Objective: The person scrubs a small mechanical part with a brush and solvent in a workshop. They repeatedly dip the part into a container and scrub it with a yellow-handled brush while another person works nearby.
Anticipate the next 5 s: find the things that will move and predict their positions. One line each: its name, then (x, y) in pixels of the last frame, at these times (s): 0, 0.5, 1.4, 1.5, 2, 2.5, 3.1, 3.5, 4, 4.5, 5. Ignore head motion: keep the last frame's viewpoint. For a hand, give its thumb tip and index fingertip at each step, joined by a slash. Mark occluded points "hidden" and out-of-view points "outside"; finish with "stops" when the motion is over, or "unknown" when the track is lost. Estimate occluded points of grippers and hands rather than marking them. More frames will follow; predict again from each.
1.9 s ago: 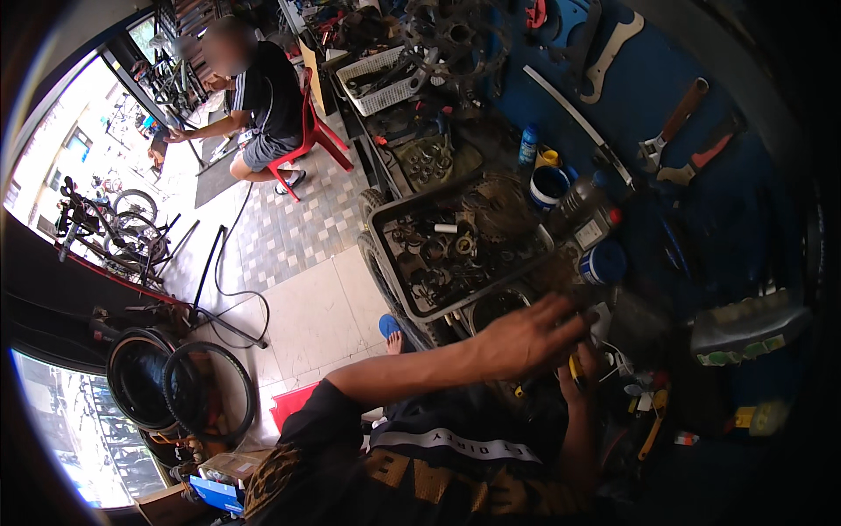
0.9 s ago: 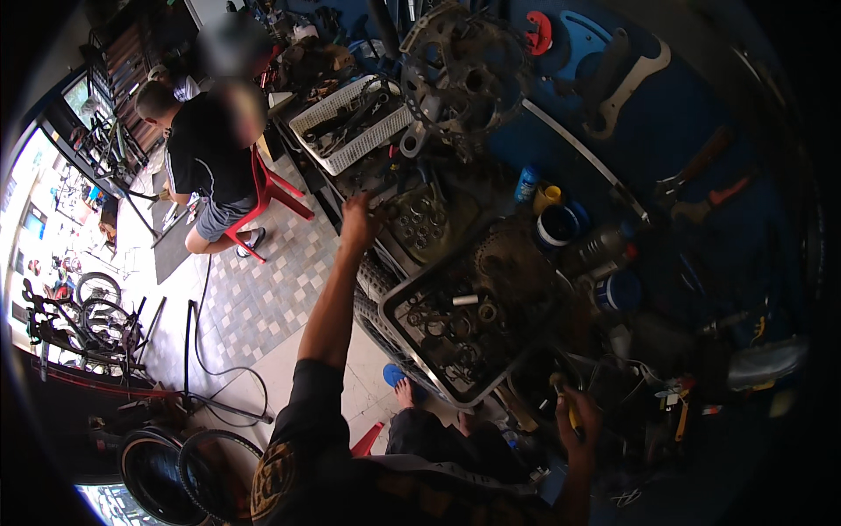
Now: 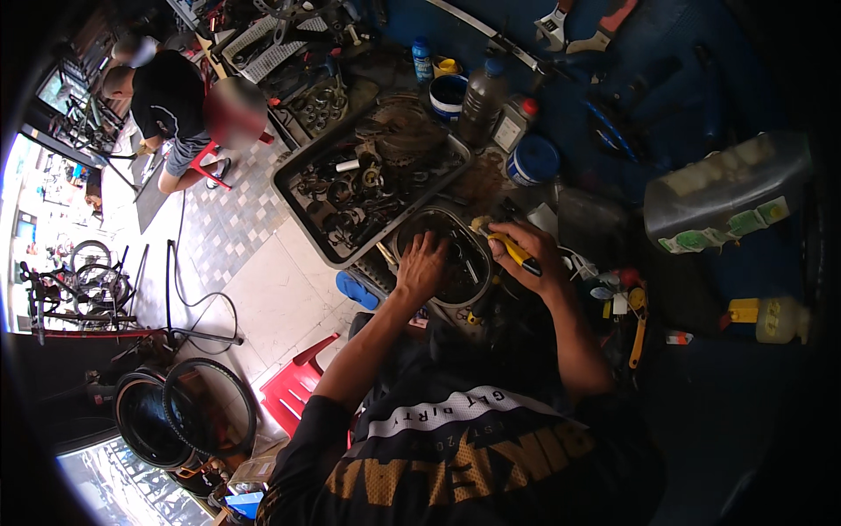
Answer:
yellow-handled brush: (507, 246) (481, 260) (467, 232) (463, 230) (448, 259) (463, 252) (479, 250) (462, 239) (471, 267) (458, 232) (475, 230)
small dark metal part: hidden (427, 243) (420, 232) (424, 229) (422, 235) (420, 239) (430, 231) (428, 230) (432, 223) (419, 231) (419, 233)
left hand: (450, 271)/(445, 240) (417, 236)/(424, 222) (404, 232)/(411, 223) (411, 232)/(417, 222) (407, 228)/(412, 213) (408, 226)/(409, 228) (427, 232)/(429, 217) (424, 232)/(423, 227) (427, 224)/(422, 217) (417, 233)/(425, 224) (400, 228)/(406, 215)
right hand: (493, 246)/(495, 228) (469, 266)/(469, 248) (444, 227)/(446, 228) (448, 223)/(450, 229) (429, 257)/(430, 243) (446, 254)/(445, 241) (462, 249)/(462, 239) (446, 235)/(446, 226) (451, 272)/(452, 256) (434, 224)/(445, 230) (449, 224)/(467, 233)

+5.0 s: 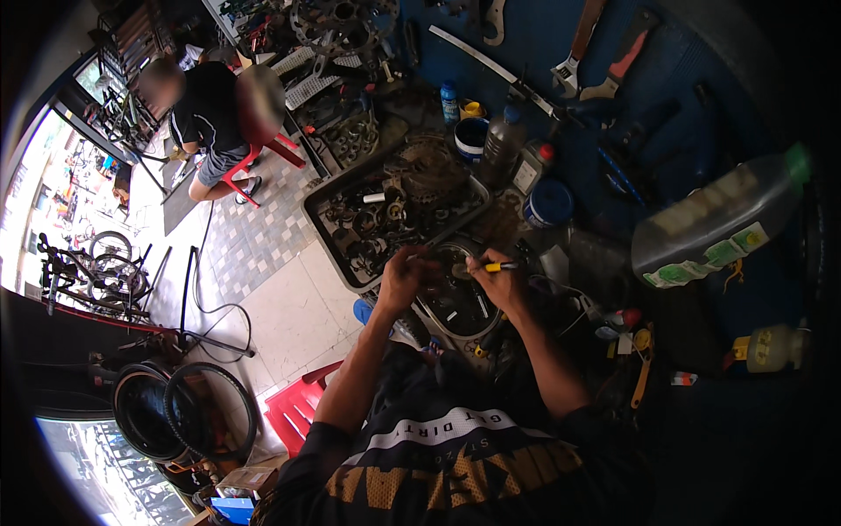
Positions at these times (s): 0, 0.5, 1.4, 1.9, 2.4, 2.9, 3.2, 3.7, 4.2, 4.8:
yellow-handled brush: (489, 267) (488, 280) (497, 265) (487, 292) (483, 271) (529, 286) (533, 301) (527, 295) (519, 287) (499, 285)
small dark metal part: (436, 267) (441, 269) (448, 252) (454, 260) (449, 263) (482, 238) (471, 249) (330, 133) hidden hidden
left hand: (419, 261)/(425, 249) (430, 272)/(435, 252) (435, 253)/(440, 246) (445, 257)/(440, 254) (446, 265)/(449, 264) (471, 264)/(465, 241) (468, 274)/(472, 262) (333, 130)/(329, 133) (353, 151)/(353, 146) (450, 305)/(452, 293)
right hand: (465, 260)/(481, 270) (469, 277)/(474, 274) (480, 258)/(480, 268) (470, 291)/(476, 286) (467, 265)/(467, 258) (512, 277)/(513, 274) (521, 292)/(522, 292) (513, 286)/(517, 281) (504, 278)/(508, 272) (483, 279)/(487, 268)

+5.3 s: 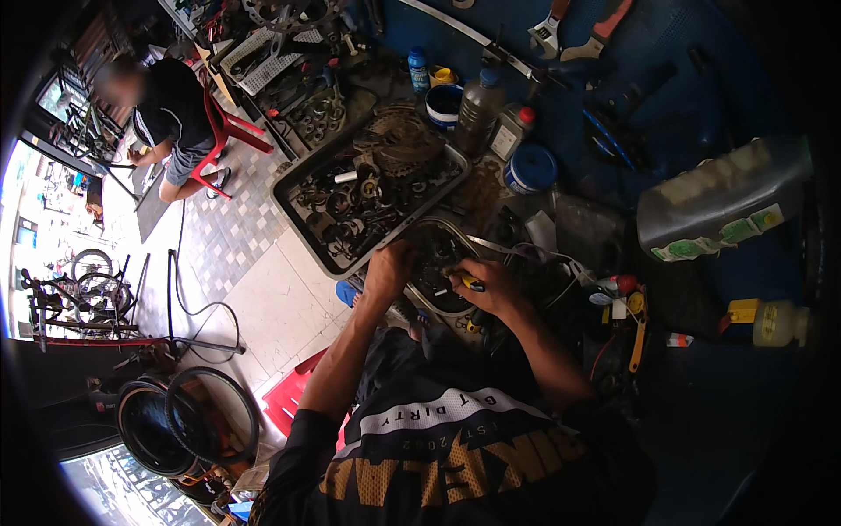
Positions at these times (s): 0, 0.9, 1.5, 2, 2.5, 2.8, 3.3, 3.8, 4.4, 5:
yellow-handled brush: (468, 280) (465, 246) (460, 269) (476, 258) (472, 266) (448, 242) (464, 233) (466, 249) (470, 270) (442, 249)
small dark metal part: (413, 255) (424, 240) (422, 250) (429, 251) (426, 246) (418, 245) (419, 238) (420, 241) (427, 248) (413, 248)
left hand: (415, 253)/(412, 247) (416, 245)/(420, 234) (411, 244)/(415, 240) (413, 242)/(416, 240) (420, 249)/(421, 238) (410, 249)/(419, 250) (413, 243)/(421, 236) (408, 237)/(408, 227) (415, 240)/(417, 226) (404, 246)/(410, 246)
right hand: (453, 284)/(457, 272) (448, 242)/(451, 242) (444, 264)/(443, 251) (458, 261)/(460, 250) (453, 267)/(457, 256) (431, 241)/(433, 233) (447, 227)/(445, 231) (445, 245)/(447, 236) (454, 275)/(455, 263) (424, 249)/(424, 236)

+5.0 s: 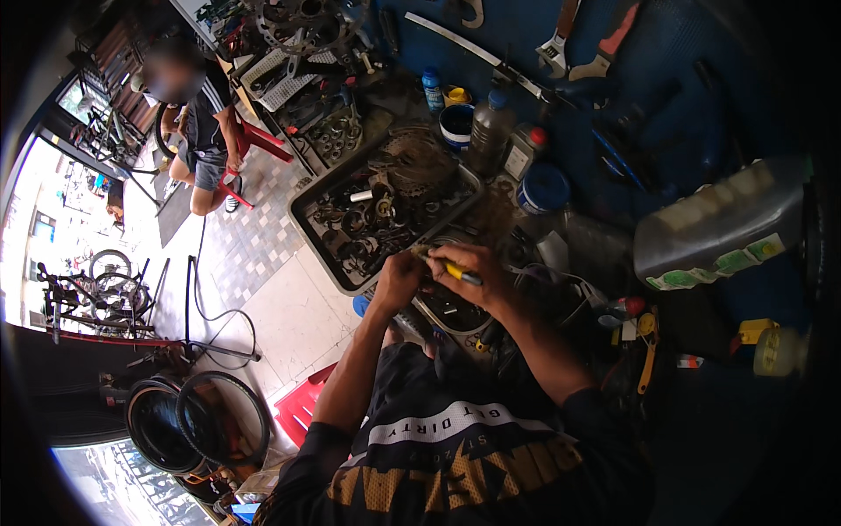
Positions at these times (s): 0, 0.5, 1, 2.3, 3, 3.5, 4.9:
yellow-handled brush: (452, 270) (489, 260) (481, 295) (472, 256) (481, 261) (469, 278) (518, 280)
small dark metal part: (426, 267) (429, 265) (440, 266) (428, 263) (434, 258) (429, 264) (318, 128)
left hand: (417, 265)/(423, 264) (420, 259)/(422, 248) (430, 266)/(434, 250) (418, 264)/(425, 266) (421, 250)/(428, 245) (422, 253)/(429, 252) (318, 127)/(315, 132)
right hand: (434, 269)/(435, 256) (469, 257)/(470, 251) (463, 293)/(473, 285) (450, 250)/(454, 250) (457, 252)/(456, 258) (450, 276)/(452, 265) (502, 275)/(511, 270)

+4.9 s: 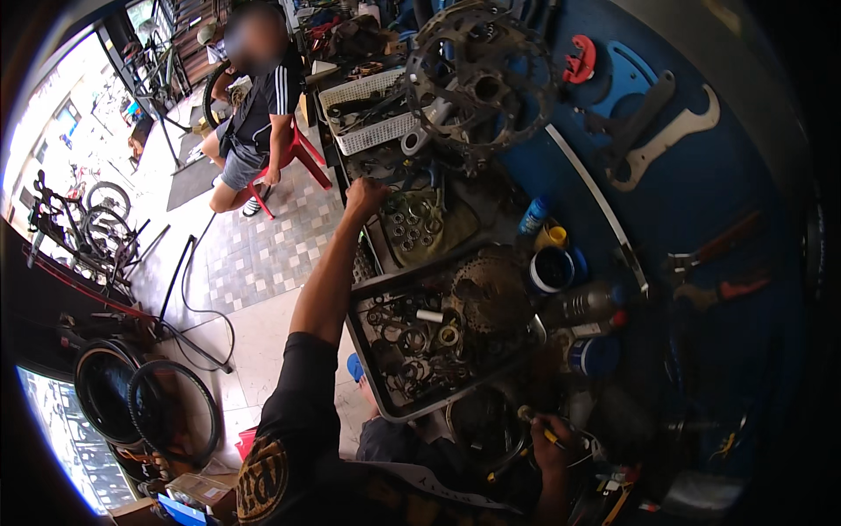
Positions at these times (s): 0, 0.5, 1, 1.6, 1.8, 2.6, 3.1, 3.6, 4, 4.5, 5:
yellow-handled brush: (544, 430) (545, 426) (541, 436) (549, 442) (550, 445) (529, 438) (525, 438) (520, 435) (501, 440) (504, 441) (508, 447)
small dark metal part: hidden hidden hidden hidden hidden hidden hidden hidden (483, 391) (484, 400) (491, 412)
left hand: (388, 191)/(381, 193) (397, 218)/(391, 204) (472, 420)/(482, 399) (465, 421)/(476, 401) (481, 433)/(494, 416) (473, 414)/(483, 401) (476, 407)/(486, 389) (476, 406)/(482, 390) (476, 392)/(475, 378) (485, 403)/(474, 399) (492, 413)/(486, 409)
right hand: (533, 422)/(540, 417) (532, 416)/(538, 412) (528, 422)/(534, 411) (535, 429)/(542, 419) (535, 432)/(539, 424) (515, 428)/(520, 419) (510, 430)/(514, 421) (506, 428)/(512, 417) (488, 437)/(496, 424) (490, 436)/(497, 423) (496, 440)/(502, 427)

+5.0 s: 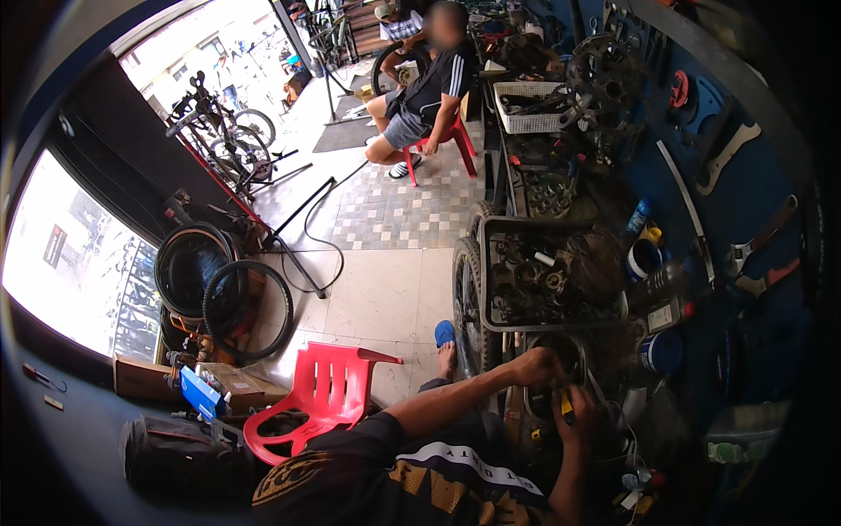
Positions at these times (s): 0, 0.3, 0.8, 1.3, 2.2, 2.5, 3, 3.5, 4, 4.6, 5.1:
small dark metal part: (560, 375) (559, 371) (559, 360) (562, 359) (550, 358) (556, 365) (560, 363) (558, 360) (559, 360) (570, 361) (567, 356)
thin metal tool: hidden hidden hidden hidden (594, 384) (596, 384) (599, 385) (573, 366) stops
left hand: (561, 374)/(556, 373) (560, 372)/(554, 368) (558, 363)/(552, 359) (558, 365)/(556, 358) (544, 360)/(550, 353) (550, 362)/(556, 351) (554, 360)/(562, 351) (552, 360)/(559, 348) (552, 358)/(560, 348) (558, 360)/(567, 352) (561, 354)/(566, 346)
right hand: (557, 394)/(565, 387) (555, 395)/(563, 387) (549, 396)/(561, 376) (566, 421)/(562, 395) (602, 399)/(608, 386) (590, 395)/(595, 380) (594, 395)/(602, 378) (572, 384)/(574, 366) (573, 383)/(574, 366) (579, 380)/(577, 367) (570, 379)/(572, 367)

